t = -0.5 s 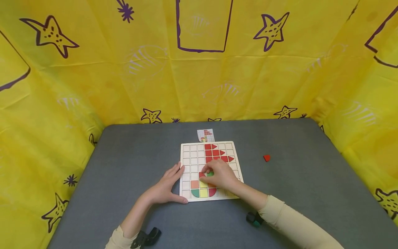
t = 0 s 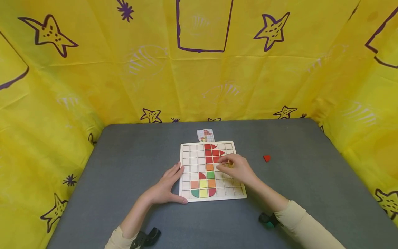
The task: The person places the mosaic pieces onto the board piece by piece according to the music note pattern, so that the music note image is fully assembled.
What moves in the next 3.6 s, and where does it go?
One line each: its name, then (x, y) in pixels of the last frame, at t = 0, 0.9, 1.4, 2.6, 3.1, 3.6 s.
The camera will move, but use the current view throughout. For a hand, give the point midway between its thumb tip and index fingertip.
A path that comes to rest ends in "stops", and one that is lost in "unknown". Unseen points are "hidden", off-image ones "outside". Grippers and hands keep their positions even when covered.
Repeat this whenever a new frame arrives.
red quarter-circle mosaic piece: (267, 158) (267, 158) (262, 159) (251, 159) (223, 162) (199, 175)
right hand: (216, 167) (269, 159) (264, 164) (251, 162) (223, 165) (199, 177)

